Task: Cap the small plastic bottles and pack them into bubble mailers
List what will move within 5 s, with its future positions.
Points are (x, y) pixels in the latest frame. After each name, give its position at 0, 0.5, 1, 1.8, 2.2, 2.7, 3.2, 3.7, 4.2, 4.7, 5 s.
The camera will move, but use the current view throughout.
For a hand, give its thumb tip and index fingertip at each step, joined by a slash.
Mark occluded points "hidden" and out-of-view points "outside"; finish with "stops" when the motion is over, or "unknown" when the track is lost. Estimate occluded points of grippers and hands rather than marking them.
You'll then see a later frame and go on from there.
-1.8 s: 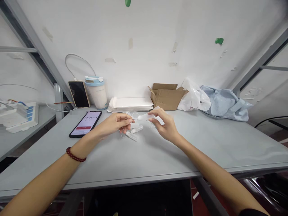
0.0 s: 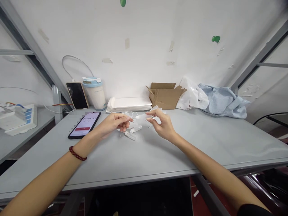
small clear plastic bottle with white cap: (143, 118) (142, 120) (133, 112) (123, 115) stops
small clear plastic bottle with white cap: hidden hidden hidden (161, 127) (162, 127) (156, 128) (151, 124) (150, 126) (149, 127) (147, 127) (147, 126)
left hand: (131, 118)/(133, 123) (134, 122)/(133, 127) (125, 114)/(123, 118) (114, 116)/(115, 119) (119, 115)/(120, 113) (128, 118)/(128, 117) (136, 123)/(136, 126) stops
right hand: (148, 118)/(146, 116) (148, 120)/(146, 118) (149, 116)/(148, 112) (159, 118)/(159, 119) (162, 126)/(165, 126) (157, 131)/(157, 130) (150, 127)/(148, 125) (148, 129)/(146, 127) stops

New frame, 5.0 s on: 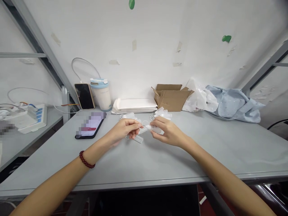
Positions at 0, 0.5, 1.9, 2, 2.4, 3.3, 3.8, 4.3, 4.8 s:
small clear plastic bottle with white cap: (153, 128) (153, 129) (153, 129) (153, 130) (153, 130) (151, 130) (150, 129) (138, 118) (132, 117)
left hand: (142, 126)/(142, 130) (142, 125)/(141, 130) (143, 126)/(139, 132) (143, 126)/(139, 133) (143, 127)/(140, 134) (144, 128)/(140, 134) (143, 129)/(140, 133) (132, 118)/(130, 121) (124, 121)/(124, 124)
right hand: (153, 132)/(151, 129) (152, 133)/(151, 130) (151, 133)/(150, 130) (151, 132)/(150, 130) (151, 132)/(148, 131) (149, 133)/(146, 131) (150, 132)/(147, 130) (153, 127)/(150, 120) (159, 125)/(157, 120)

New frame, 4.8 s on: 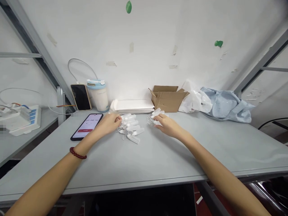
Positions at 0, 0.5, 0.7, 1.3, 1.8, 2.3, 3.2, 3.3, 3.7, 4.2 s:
small clear plastic bottle with white cap: hidden hidden (161, 128) (157, 128) (153, 124) (153, 125) (151, 127) (151, 127) (150, 129) (149, 132)
left hand: (121, 121)/(121, 125) (120, 117)/(120, 120) (124, 120)/(125, 122) (134, 125)/(134, 128) (138, 124)/(140, 130) (139, 126)/(140, 130) (141, 129)/(142, 134) (141, 130)/(142, 134) (141, 131)/(143, 134) (140, 134)/(142, 139)
right hand: (156, 126)/(154, 121) (159, 128)/(157, 125) (160, 129)/(157, 126) (158, 131)/(155, 130) (152, 124)/(150, 129) (152, 124)/(150, 129) (150, 127)/(149, 132) (150, 127)/(148, 133) (149, 129)/(148, 134) (147, 132)/(145, 137)

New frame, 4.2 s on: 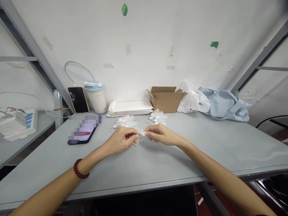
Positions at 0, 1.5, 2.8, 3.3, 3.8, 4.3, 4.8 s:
small clear plastic bottle with white cap: (148, 133) (148, 134) (141, 129) (114, 105) (136, 126) (136, 126) hidden
small clear plastic bottle with white cap: hidden hidden hidden hidden (158, 125) (159, 125) (151, 125)
left hand: (139, 136)/(140, 141) (140, 133)/(138, 135) (139, 127)/(135, 134) (119, 111)/(118, 117) (124, 126)/(118, 131) (129, 127)/(131, 126) (130, 125)/(128, 126)
right hand: (145, 134)/(144, 139) (145, 133)/(146, 138) (145, 132)/(140, 130) (156, 116)/(156, 113) (157, 126)/(155, 124) (158, 127)/(156, 126) (149, 126)/(146, 126)

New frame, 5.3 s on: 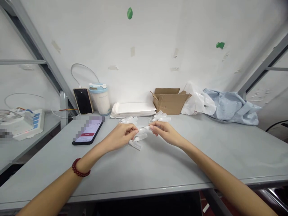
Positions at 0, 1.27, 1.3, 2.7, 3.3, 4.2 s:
small clear plastic bottle with white cap: (152, 128) (152, 130) (152, 130) (152, 131) (151, 131) (149, 134)
right hand: (151, 126)/(150, 132) (150, 128)/(150, 136) (150, 128)/(150, 136) (150, 128)/(155, 137) (150, 128)/(154, 137) (148, 132)/(152, 141)

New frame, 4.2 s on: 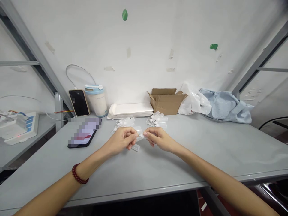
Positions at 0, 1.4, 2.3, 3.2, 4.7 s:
small clear plastic bottle with white cap: (146, 134) (145, 132) (136, 130) hidden hidden
small clear plastic bottle with white cap: hidden hidden (160, 126) (149, 124) (148, 127)
left hand: (140, 134)/(137, 140) (138, 133)/(136, 139) (124, 122)/(119, 130) (136, 127)/(134, 135) (136, 130)/(135, 138)
right hand: (144, 133)/(149, 142) (146, 130)/(146, 135) (164, 129)/(162, 129) (152, 124)/(147, 123) (151, 126)/(145, 125)

